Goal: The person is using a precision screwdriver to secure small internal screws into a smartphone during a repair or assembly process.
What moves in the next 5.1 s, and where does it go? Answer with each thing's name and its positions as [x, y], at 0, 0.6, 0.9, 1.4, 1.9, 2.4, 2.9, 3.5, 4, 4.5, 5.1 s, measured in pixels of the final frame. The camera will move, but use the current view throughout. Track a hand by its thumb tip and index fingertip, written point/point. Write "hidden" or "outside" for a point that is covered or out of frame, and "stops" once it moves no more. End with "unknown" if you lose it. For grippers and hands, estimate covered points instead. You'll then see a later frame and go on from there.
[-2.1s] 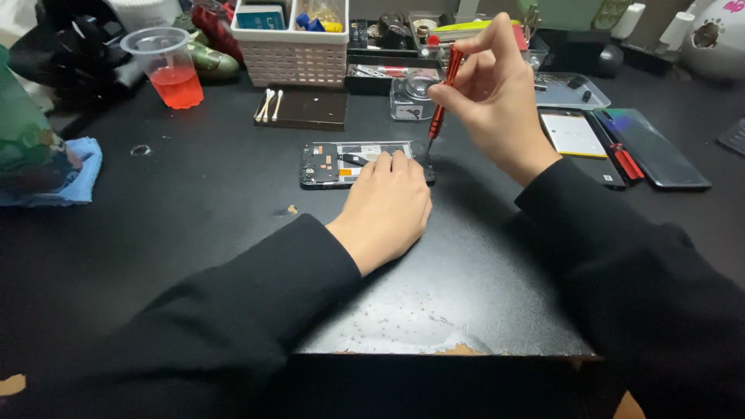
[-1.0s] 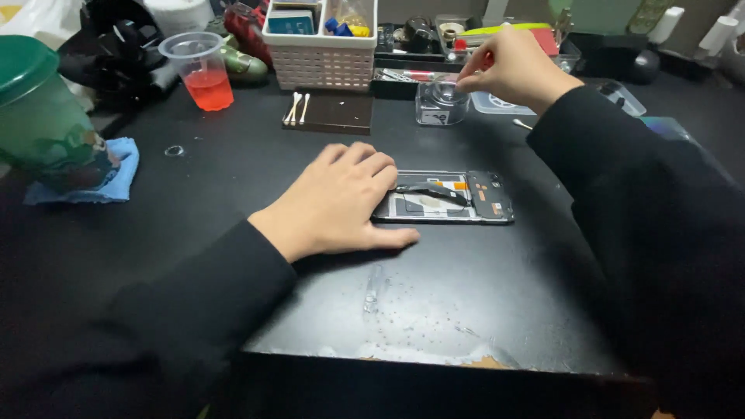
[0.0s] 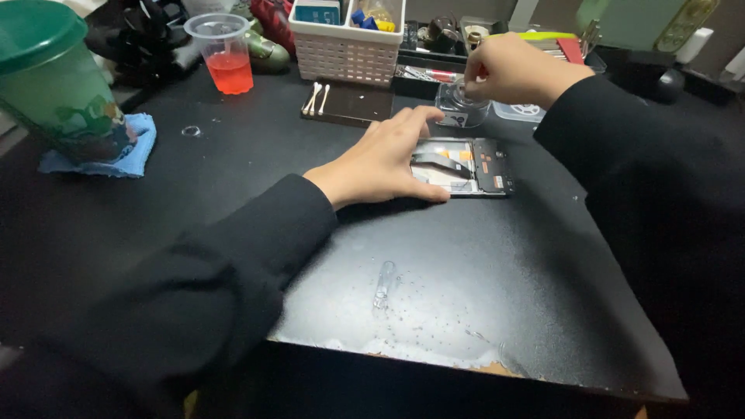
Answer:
red precision screwdriver: hidden [493, 59] [483, 66] [500, 65] [521, 64] [496, 140] [502, 148] [503, 150] [531, 128] [561, 104] [517, 102]
left hand: [447, 201]/[445, 119] [448, 199]/[449, 123] [436, 198]/[430, 129] [434, 197]/[427, 129] [434, 195]/[428, 131] [440, 202]/[428, 145] [441, 202]/[428, 149] [443, 201]/[428, 148] [442, 201]/[427, 146] [446, 195]/[458, 141] [462, 205]/[475, 168]
right hand: [466, 91]/[474, 91] [465, 80]/[470, 81] [469, 100]/[472, 96] [474, 94]/[478, 94] [497, 74]/[493, 91] [463, 150]/[462, 144] [470, 152]/[467, 148] [472, 150]/[467, 149] [486, 156]/[472, 153] [570, 92]/[550, 49] [533, 78]/[552, 63]

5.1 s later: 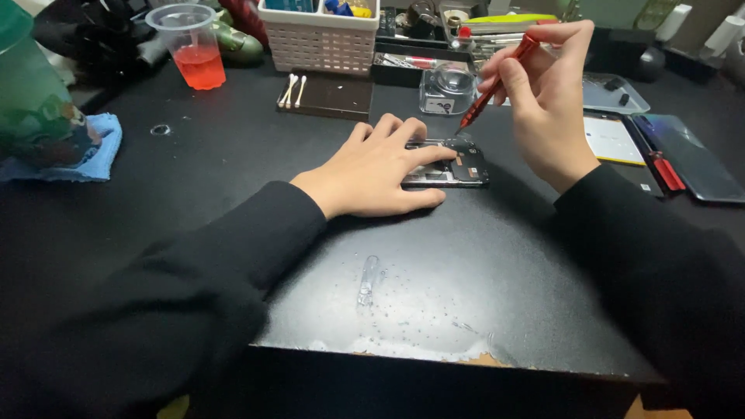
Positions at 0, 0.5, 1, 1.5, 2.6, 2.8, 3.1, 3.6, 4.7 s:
red precision screwdriver: [494, 85] [486, 90] [471, 86] [467, 82] [471, 84] [470, 86] [469, 86] [470, 86] [498, 25]
right hand: [508, 60]/[526, 43] [501, 64]/[519, 50] [456, 66]/[497, 45] [459, 77]/[484, 40] [465, 75]/[495, 43] [459, 78]/[498, 44] [469, 83]/[491, 43] [470, 86]/[494, 44] [468, 55]/[478, 62]

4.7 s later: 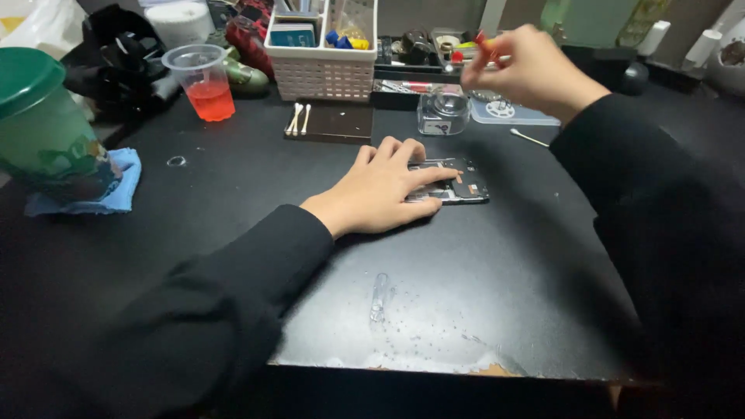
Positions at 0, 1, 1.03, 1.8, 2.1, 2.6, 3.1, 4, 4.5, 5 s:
red precision screwdriver: [489, 51] [455, 77] [460, 74] [452, 93] [453, 98] [493, 141] [484, 168] [470, 165] [447, 176] [491, 136]
left hand: [438, 201]/[457, 174] [436, 204]/[457, 176] [438, 205]/[457, 177] [439, 207]/[448, 173] [438, 207]/[444, 174] [439, 208]/[430, 165] [440, 209]/[433, 178] [443, 208]/[435, 177] [437, 211]/[424, 195] [436, 207]/[425, 197]
right hand: [463, 80]/[472, 85] [446, 92]/[460, 91] [450, 91]/[465, 90] [446, 105]/[454, 99] [450, 105]/[448, 104] [468, 165]/[470, 156] [456, 181]/[451, 177] [446, 184]/[450, 180] [456, 180]/[455, 175] [479, 145]/[499, 153]

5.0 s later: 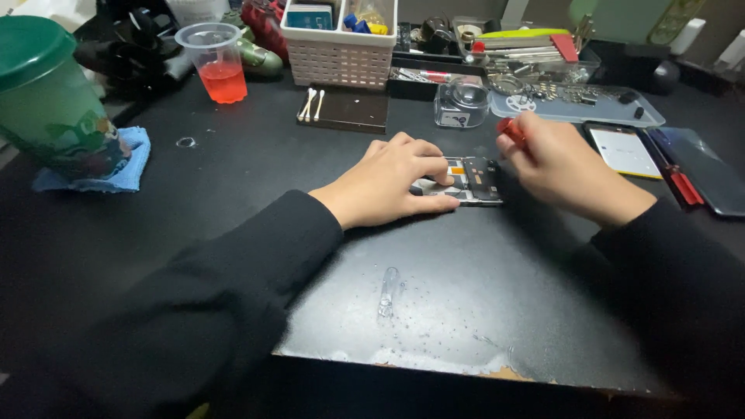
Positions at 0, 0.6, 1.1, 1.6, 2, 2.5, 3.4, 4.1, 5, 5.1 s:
red precision screwdriver: [514, 133] [518, 145] [519, 147] [541, 131] [530, 135] [522, 144] [504, 148] [508, 168] [514, 178] [515, 179]
right hand: [501, 141]/[521, 151] [493, 161]/[499, 174] [497, 171]/[493, 169] [507, 147]/[512, 151] [495, 160]/[495, 153] [488, 164]/[490, 153] [466, 183]/[469, 178] [486, 188]/[478, 182] [492, 191]/[481, 185] [493, 196]/[482, 187]

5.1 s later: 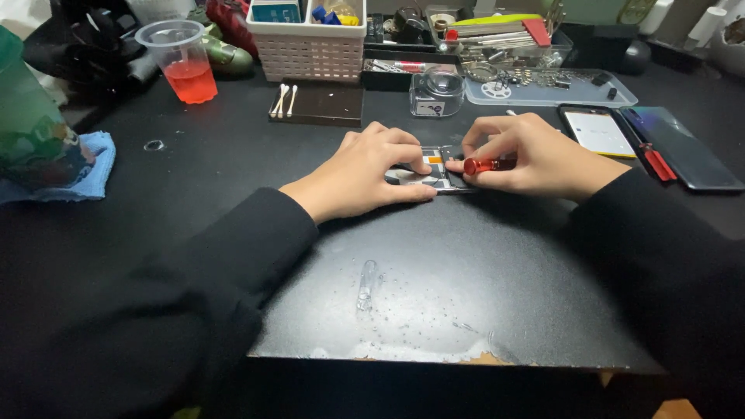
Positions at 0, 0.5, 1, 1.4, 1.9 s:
red precision screwdriver: [488, 165] [493, 167] [530, 80] [499, 108] [491, 111]
right hand: [468, 184]/[457, 175] [470, 183]/[460, 179] [534, 60]/[516, 80] [504, 82]/[503, 93] [485, 95]/[492, 102]

